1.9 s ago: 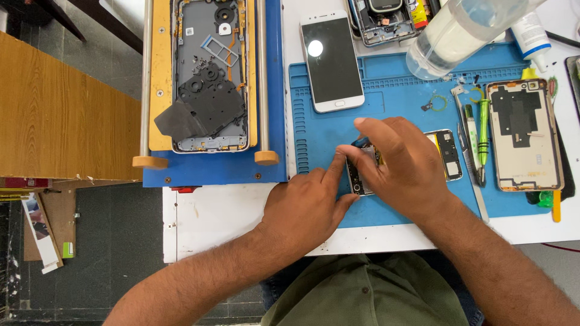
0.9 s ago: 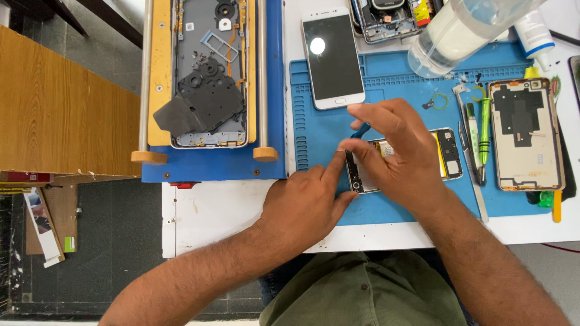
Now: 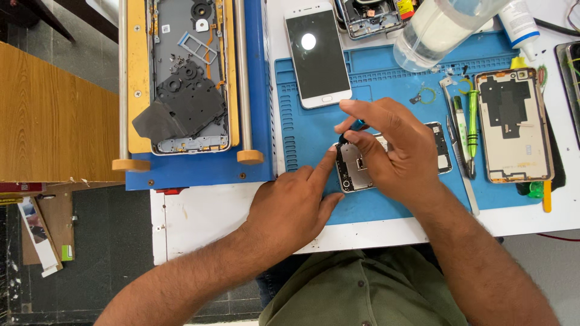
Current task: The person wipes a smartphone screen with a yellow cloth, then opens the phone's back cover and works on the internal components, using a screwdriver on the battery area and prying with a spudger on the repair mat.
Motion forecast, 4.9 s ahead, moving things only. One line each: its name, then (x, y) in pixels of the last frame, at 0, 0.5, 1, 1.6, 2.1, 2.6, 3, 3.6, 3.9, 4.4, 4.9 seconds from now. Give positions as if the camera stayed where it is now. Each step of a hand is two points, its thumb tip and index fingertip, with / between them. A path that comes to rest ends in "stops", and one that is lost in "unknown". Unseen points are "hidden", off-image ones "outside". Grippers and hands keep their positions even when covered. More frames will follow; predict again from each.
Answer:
blue precision screwdriver: (353, 128) (354, 128) (353, 126) (375, 119) (376, 183) (365, 186) (363, 185) (360, 185) (364, 178) (363, 176) (377, 167)
right hand: (348, 131)/(348, 94) (352, 133)/(347, 95) (342, 144)/(352, 91) (360, 144)/(418, 73) (362, 194)/(393, 160) (344, 200)/(374, 169) (355, 200)/(367, 169) (362, 197)/(364, 170) (366, 187)/(372, 158) (362, 186)/(366, 156) (370, 183)/(411, 141)

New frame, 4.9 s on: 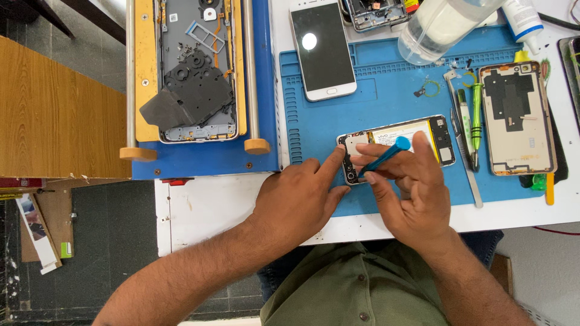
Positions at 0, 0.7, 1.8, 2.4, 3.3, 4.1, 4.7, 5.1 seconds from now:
blue precision screwdriver: (381, 159) (417, 180) (409, 187) (410, 168) (577, 121) (392, 176) (389, 161) (389, 157)
silver metal shield plate: (357, 149) (357, 149) (357, 149) (375, 168) (519, 120) (528, 122) stops
left hand: (344, 195)/(336, 150) (358, 198)/(351, 131) (357, 193)/(349, 118) (368, 208)/(360, 126) (353, 200)/(341, 133) (350, 193)/(345, 141) stops
right hand: (374, 177)/(415, 133) (402, 184)/(391, 157) (400, 184)/(385, 159) (382, 172)/(389, 134) (536, 123)/(572, 85) (383, 184)/(382, 164) (380, 175)/(387, 164) (376, 172)/(386, 164)

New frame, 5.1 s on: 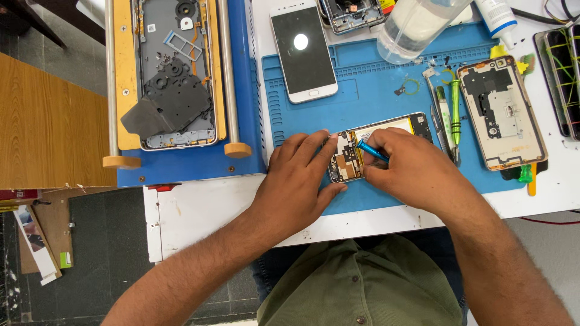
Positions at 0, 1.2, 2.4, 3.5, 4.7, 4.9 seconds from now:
blue precision screwdriver: (375, 153) (414, 142) (393, 138) (399, 136) (398, 137) (395, 138)
right hand: (363, 168)/(373, 160) (400, 145)/(436, 109) (382, 147)/(406, 103) (387, 141)/(417, 103) (386, 142)/(413, 100) (384, 144)/(410, 107)

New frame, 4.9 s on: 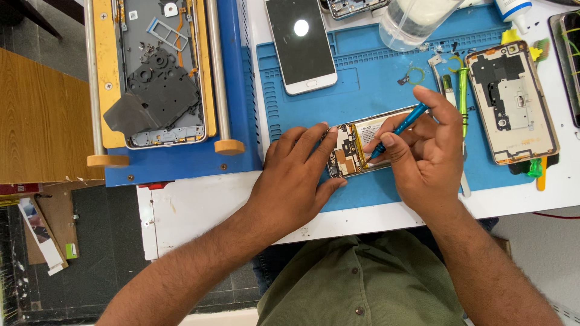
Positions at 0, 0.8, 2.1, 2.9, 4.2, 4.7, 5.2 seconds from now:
blue precision screwdriver: (399, 130) (403, 130) (398, 132) (397, 128) (452, 151) (452, 158) (384, 162)
right hand: (387, 136)/(415, 96) (390, 136)/(421, 95) (386, 140)/(415, 100) (385, 134)/(412, 87) (440, 158)/(448, 146) (434, 162)/(437, 148) (368, 166)/(374, 152)

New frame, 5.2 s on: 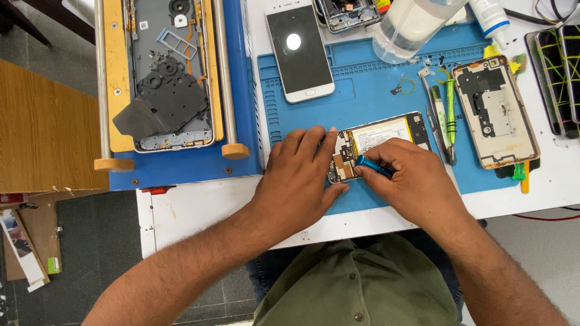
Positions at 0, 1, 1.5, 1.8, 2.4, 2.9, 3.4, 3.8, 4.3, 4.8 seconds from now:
blue precision screwdriver: (377, 168) (378, 166) (381, 163) (363, 157) (359, 157) (361, 156) (365, 128) (365, 128) (360, 124) (370, 159)
left hand: (342, 189)/(330, 132) (341, 191)/(330, 134) (342, 192)/(330, 135) (341, 192)/(331, 134) (343, 191)/(331, 134) (339, 200)/(328, 146) (341, 201)/(331, 148) (344, 207)/(335, 157) stops
right hand: (362, 172)/(367, 159) (364, 175)/(363, 166) (369, 172)/(367, 156) (364, 168)/(350, 150) (360, 168)/(346, 148) (360, 168)/(348, 146) (357, 141)/(353, 126) (349, 141)/(347, 124) (348, 140)/(342, 122) (371, 162)/(359, 146)

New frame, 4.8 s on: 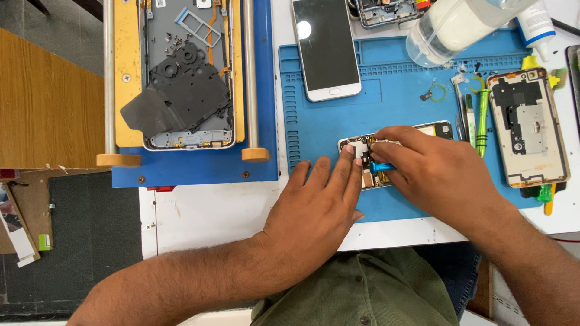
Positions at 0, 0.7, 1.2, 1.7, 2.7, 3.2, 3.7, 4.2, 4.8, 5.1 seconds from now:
blue precision screwdriver: (388, 167) (390, 161) (370, 172) (364, 174) hidden hidden hidden (427, 270) (376, 120) (386, 127)
left hand: (355, 216)/(352, 160) (354, 220)/(351, 163) (353, 220)/(350, 165) (353, 221)/(345, 171) (356, 204)/(332, 123) (353, 205)/(329, 136) (348, 201)/(331, 142) (345, 196)/(330, 140) (344, 213)/(333, 155) (344, 211)/(332, 151)
right hand: (389, 169)/(378, 152) (395, 160)/(378, 145) (377, 175)/(372, 149) (369, 175)/(370, 147) (367, 223)/(358, 204) (356, 201)/(353, 182) (353, 200)/(352, 181) (400, 277)/(413, 278) (383, 136)/(383, 113) (495, 154)/(535, 124)

